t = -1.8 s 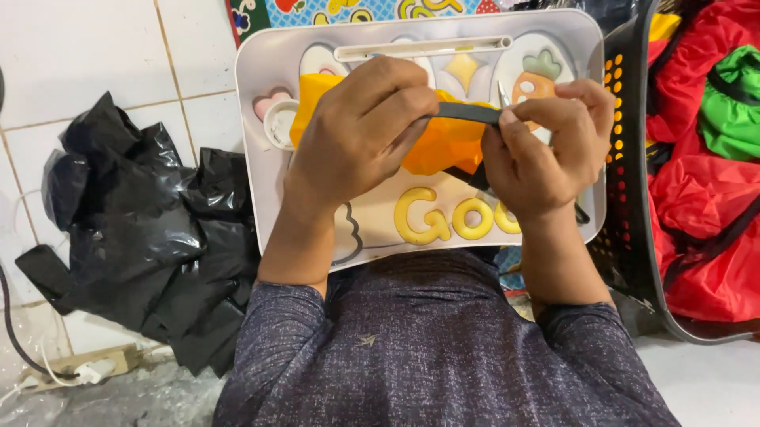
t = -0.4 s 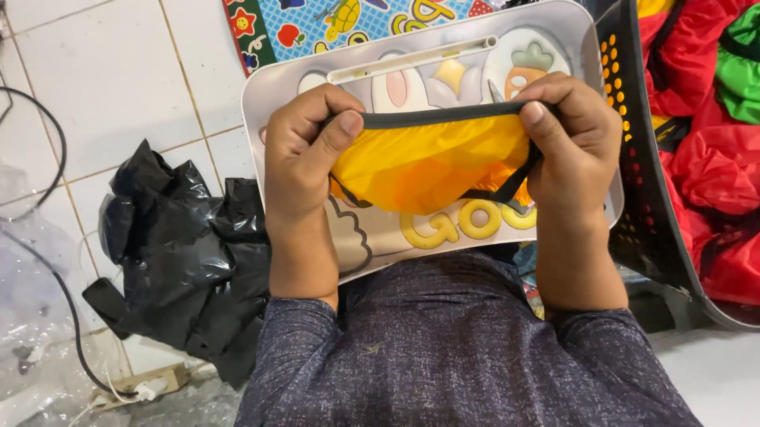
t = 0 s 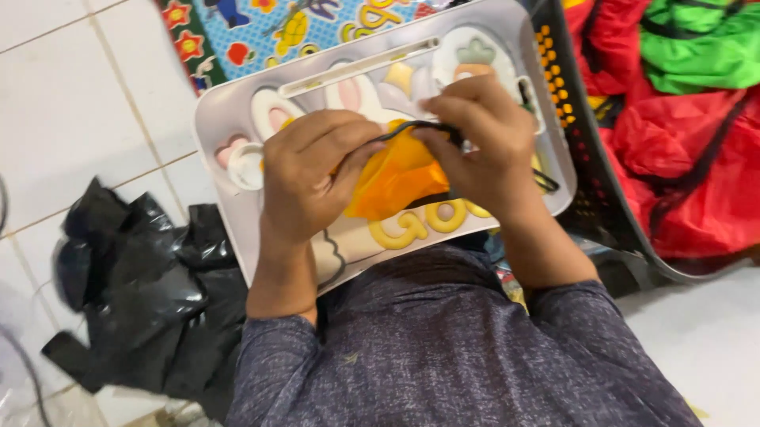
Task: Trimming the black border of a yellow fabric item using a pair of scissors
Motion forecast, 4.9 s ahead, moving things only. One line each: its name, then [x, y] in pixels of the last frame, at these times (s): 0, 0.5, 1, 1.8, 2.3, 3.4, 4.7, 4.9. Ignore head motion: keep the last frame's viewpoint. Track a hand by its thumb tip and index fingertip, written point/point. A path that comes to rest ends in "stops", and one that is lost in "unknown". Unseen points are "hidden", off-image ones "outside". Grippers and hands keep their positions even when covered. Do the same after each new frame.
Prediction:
yellow fabric item with black border: [394, 170] [377, 138] [353, 127] [373, 165] [373, 151] [313, 131] [331, 166] [342, 160]
left hand: [381, 135]/[380, 132] [345, 119]/[345, 130] [304, 134]/[308, 152] [271, 118]/[280, 136] [323, 123]/[331, 123] [236, 182]/[263, 172] [368, 201]/[328, 204] [351, 176]/[335, 167]
right hand: [418, 119]/[427, 105] [441, 106]/[445, 107] [505, 103]/[495, 119] [472, 90]/[479, 96] [437, 118]/[456, 122] [390, 123]/[391, 127] [414, 149]/[417, 150] [423, 144]/[415, 142]

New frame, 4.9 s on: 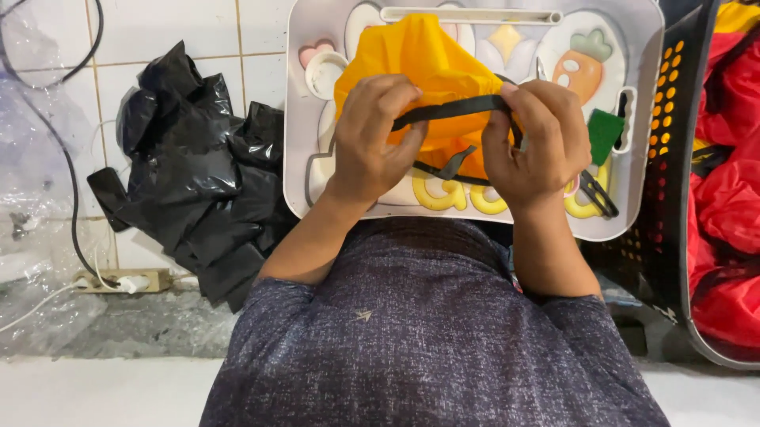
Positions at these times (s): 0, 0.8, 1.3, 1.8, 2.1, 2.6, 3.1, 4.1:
yellow fabric item with black border: [427, 85] [430, 119] [453, 94] [443, 98] [450, 96] [447, 104] [456, 109] [451, 83]
left hand: [427, 109]/[418, 90] [397, 42]/[395, 50] [388, 33]/[378, 52] [400, 66]/[401, 84] [441, 85]/[434, 92] [418, 81]/[423, 81] [384, 73]/[395, 84] [440, 97]/[436, 104]
right hand: [515, 98]/[509, 91] [552, 60]/[544, 57] [603, 59]/[592, 74] [578, 92]/[578, 101] [501, 112]/[535, 89] [532, 98]/[535, 94] [600, 80]/[597, 90] [498, 101]/[502, 98]

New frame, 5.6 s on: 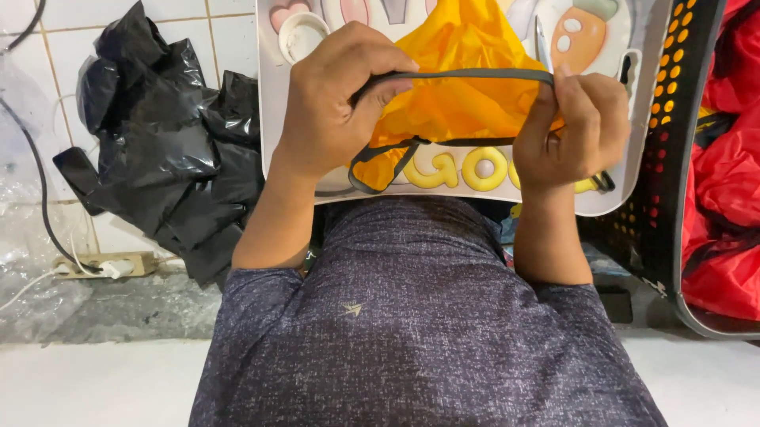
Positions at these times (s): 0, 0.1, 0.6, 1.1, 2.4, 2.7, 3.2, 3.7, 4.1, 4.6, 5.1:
yellow fabric item with black border: [457, 89] [449, 92] [443, 78] [451, 72] [463, 132] [448, 127] [443, 123] [444, 95] [457, 113] [457, 127] [447, 121]
left hand: [407, 75]/[408, 71] [411, 72]/[409, 65] [409, 82]/[405, 85] [342, 73]/[345, 84] [376, 87]/[363, 113] [417, 98]/[424, 110] [411, 106]/[406, 90] [363, 92]/[364, 104] [411, 92]/[416, 73] [408, 101]/[427, 85] [436, 102]/[424, 101]
right hand: [550, 82]/[555, 74] [524, 70]/[535, 66] [518, 88]/[509, 87] [612, 72]/[597, 68] [585, 78]/[584, 90] [521, 76]/[523, 59] [479, 85]/[496, 87] [581, 73]/[573, 90] [560, 90]/[558, 80] [525, 74]/[516, 65] [460, 107]/[474, 97]

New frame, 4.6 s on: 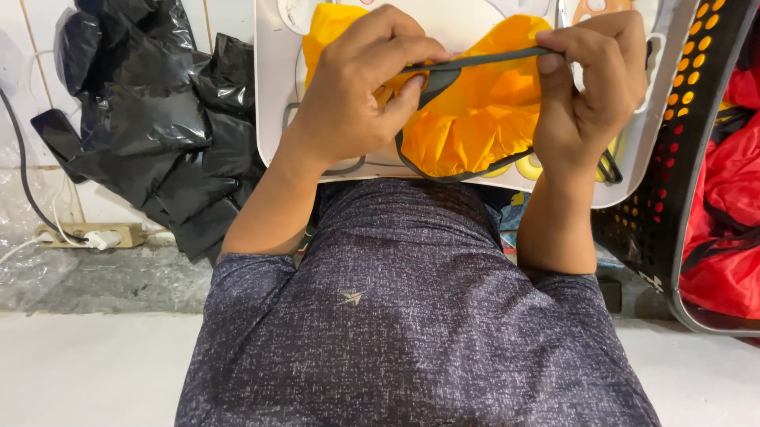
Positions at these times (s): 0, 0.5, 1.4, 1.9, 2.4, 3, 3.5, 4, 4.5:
yellow fabric item with black border: [473, 104] [461, 97] [463, 112] [454, 115] [452, 125] [454, 124] [488, 113] [491, 64] [477, 80]
pink-handled scissors: [563, 17] [563, 17] [563, 17] [563, 17] [563, 17] [563, 17] [563, 61] [563, 81] [599, 82]
left hand: [420, 73]/[443, 55] [451, 75]/[437, 73] [462, 73]/[457, 82] [463, 78]/[455, 78] [470, 86]/[467, 84] [469, 83]/[463, 80] [484, 69]/[476, 73] [469, 20]/[486, 16] [454, 13]/[465, 3]
right hand: [554, 48]/[544, 37] [476, 82]/[494, 71] [483, 83]/[485, 78] [484, 81]/[497, 68] [487, 76]/[486, 76] [489, 73]/[487, 82] [538, 71]/[530, 80] [548, 138]/[575, 142] [597, 129]/[594, 135]

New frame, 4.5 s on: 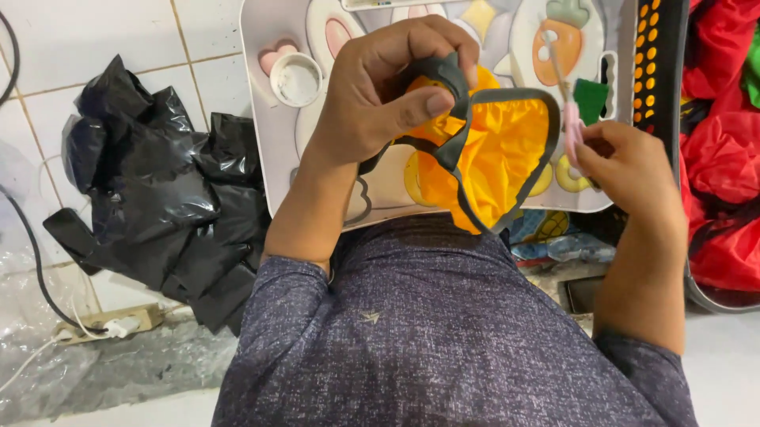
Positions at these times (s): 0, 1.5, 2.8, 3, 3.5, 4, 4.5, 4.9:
yellow fabric item with black border: [475, 142] [433, 127] [419, 122] [419, 126] [416, 125] [344, 93] [332, 89] [327, 89]
pink-handled scissors: [568, 104] [503, 118] [528, 107] [535, 104] [542, 99] [548, 101] [553, 100] [587, 102]
left hand: [447, 98]/[452, 84] [442, 62]/[446, 46] [450, 60]/[458, 41] [449, 61]/[459, 47] [450, 60]/[460, 50] [451, 63]/[461, 48] [452, 64]/[464, 55] [456, 67]/[453, 59]
right hand: [577, 144]/[575, 149] [470, 181]/[526, 162] [498, 163]/[563, 151] [507, 156]/[579, 156] [582, 135]/[582, 154] [531, 148]/[596, 141] [541, 140]/[605, 141] [542, 145]/[612, 139]

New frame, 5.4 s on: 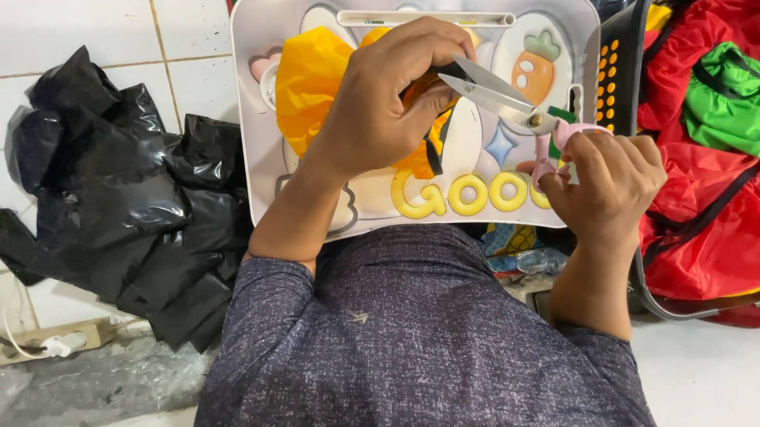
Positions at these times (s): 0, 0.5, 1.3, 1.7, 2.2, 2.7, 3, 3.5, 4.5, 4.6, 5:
yellow fabric item with black border: [332, 89] [331, 88] [328, 92] [437, 126] [434, 124] [438, 125] [443, 129] [448, 141] [453, 104] [459, 112] [473, 116]
pink-handled scissors: [534, 120] [534, 119] [537, 117] [523, 124] [509, 122] [509, 122] [506, 123] [517, 126] [522, 120] [515, 127] [515, 128]
left hand: [454, 81]/[464, 72] [455, 84]/[466, 67] [457, 79]/[457, 72] [448, 63]/[452, 55] [452, 67]/[462, 58] [448, 69]/[461, 60] [446, 70]/[456, 57] [446, 64]/[456, 54] [447, 77]/[464, 87] [438, 71]/[465, 83] [450, 93]/[453, 105]
right hand: [530, 153]/[577, 153] [530, 158]/[574, 150] [518, 145]/[571, 157] [489, 168]/[543, 161] [489, 167]/[536, 159] [489, 166]/[540, 164] [483, 171]/[531, 164] [490, 159]/[539, 159] [528, 160]/[541, 175] [524, 167]/[535, 181] [518, 174]/[527, 174]

